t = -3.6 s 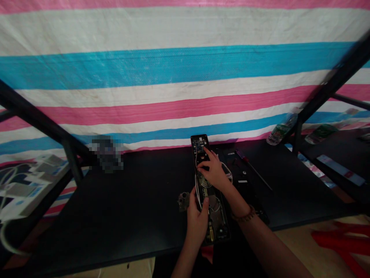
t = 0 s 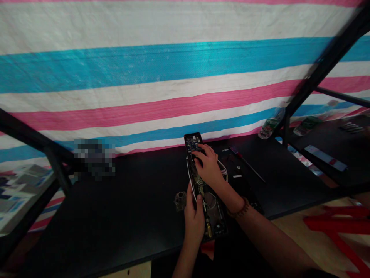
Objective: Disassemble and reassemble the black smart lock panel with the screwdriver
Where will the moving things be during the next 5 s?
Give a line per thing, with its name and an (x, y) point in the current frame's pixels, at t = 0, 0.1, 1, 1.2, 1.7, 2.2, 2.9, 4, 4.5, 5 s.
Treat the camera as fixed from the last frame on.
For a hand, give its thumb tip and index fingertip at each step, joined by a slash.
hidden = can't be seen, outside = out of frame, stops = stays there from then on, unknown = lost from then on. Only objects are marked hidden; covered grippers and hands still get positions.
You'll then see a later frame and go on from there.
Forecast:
thin white wire: (190, 178) (190, 177) (201, 174) (197, 174) (191, 174) stops
left hand: (198, 194)/(192, 181) (199, 194)/(193, 181) (202, 197)/(200, 183) (201, 195)/(199, 185) (202, 196)/(196, 185) (203, 196)/(194, 185) stops
right hand: (197, 159)/(191, 154) (197, 162)/(188, 154) (197, 149)/(193, 142) (198, 153)/(196, 151) (190, 154)/(187, 155) (189, 152)/(188, 154) stops

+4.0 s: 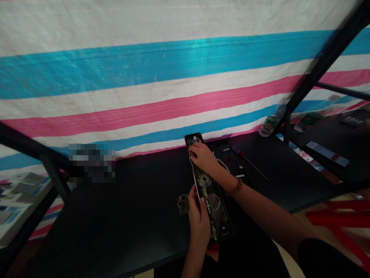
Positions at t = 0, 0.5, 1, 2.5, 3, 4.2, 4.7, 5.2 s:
right hand: (192, 153)/(187, 154) (192, 153)/(187, 153) (192, 152)/(189, 154) (212, 146)/(214, 146) (210, 142)/(207, 141) (203, 151)/(202, 152) stops

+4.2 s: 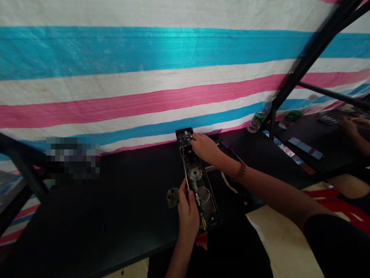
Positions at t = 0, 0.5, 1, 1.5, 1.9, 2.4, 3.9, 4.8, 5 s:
left hand: (190, 189)/(186, 179) (190, 189)/(186, 179) (190, 189)/(186, 179) (190, 189)/(186, 179) (190, 189)/(186, 180) (191, 189)/(187, 179) (194, 191)/(187, 180) (171, 196)/(169, 194) (181, 181)/(178, 178)
right hand: (193, 145)/(192, 147) (194, 144)/(193, 147) (194, 144)/(193, 147) (195, 144)/(194, 147) (195, 144)/(193, 145) (195, 143)/(192, 145) (193, 145)/(190, 146) (217, 171)/(212, 170) (225, 188)/(220, 187)

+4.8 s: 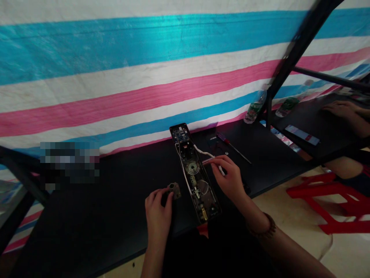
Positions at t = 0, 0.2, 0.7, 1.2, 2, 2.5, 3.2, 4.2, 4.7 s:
left hand: (170, 192)/(169, 190) (178, 176)/(176, 174) (193, 170)/(191, 164) (192, 169)/(190, 165) (187, 169)/(191, 164) (189, 168)/(192, 165) (186, 167)/(192, 164) (178, 173)/(180, 163) (175, 186)/(173, 181)
right hand: (213, 164)/(208, 164) (222, 180)/(217, 179) (216, 187)/(209, 185) (216, 188)/(209, 185) stops

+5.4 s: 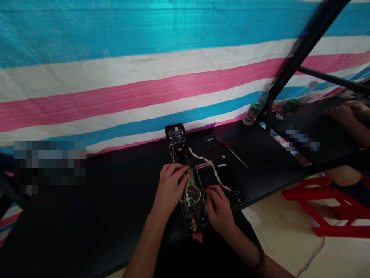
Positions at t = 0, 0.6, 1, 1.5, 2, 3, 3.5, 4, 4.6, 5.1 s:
black back cover plate: (224, 168) (224, 168) (224, 168) (227, 169) (227, 170) (227, 159) (181, 193) (176, 191) (184, 186) (186, 178)
white wrapped cable: (211, 163) (211, 163) (211, 163) (211, 163) (211, 163) (170, 186) (173, 181) (177, 175) (173, 181) (179, 191)
left hand: (188, 173)/(191, 167) (182, 179)/(179, 169) (185, 189)/(177, 175) (183, 190)/(176, 176) (182, 189)/(176, 175) (171, 178)/(169, 175) (145, 144)/(146, 154) (139, 150)/(147, 159) (143, 181)/(149, 169) (175, 201)/(182, 194)
right hand: (209, 198)/(201, 193) (226, 196)/(219, 191) (233, 193)/(232, 180) (241, 188)/(242, 197) (241, 193)/(235, 185) (233, 238)/(223, 249) outside (200, 273)/outside (208, 255)/(200, 267) (201, 239)/(197, 246)

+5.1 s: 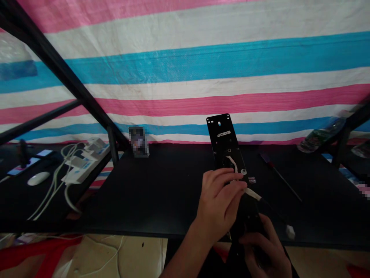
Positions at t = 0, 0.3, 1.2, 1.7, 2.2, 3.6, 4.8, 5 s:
black back cover plate: (237, 179) (237, 176) (233, 177) (233, 179) (231, 178) (231, 183) stops
white wrapped cable: (242, 184) (241, 184) (237, 191) (237, 191) (237, 191) (237, 191) (240, 198) (241, 198)
left hand: (237, 190)/(249, 186) (241, 215)/(252, 207) (224, 193)/(221, 178) (223, 193)/(221, 179) (224, 190)/(220, 177) (224, 190)/(216, 179) (224, 186)/(225, 182) (224, 186)/(225, 183)
right hand: (246, 242)/(241, 245) (237, 218)/(238, 206) (238, 216)/(242, 194) (237, 218)/(240, 196) (235, 213)/(239, 190) (229, 145)/(226, 146) (230, 168)/(231, 170) (233, 168)/(232, 171)

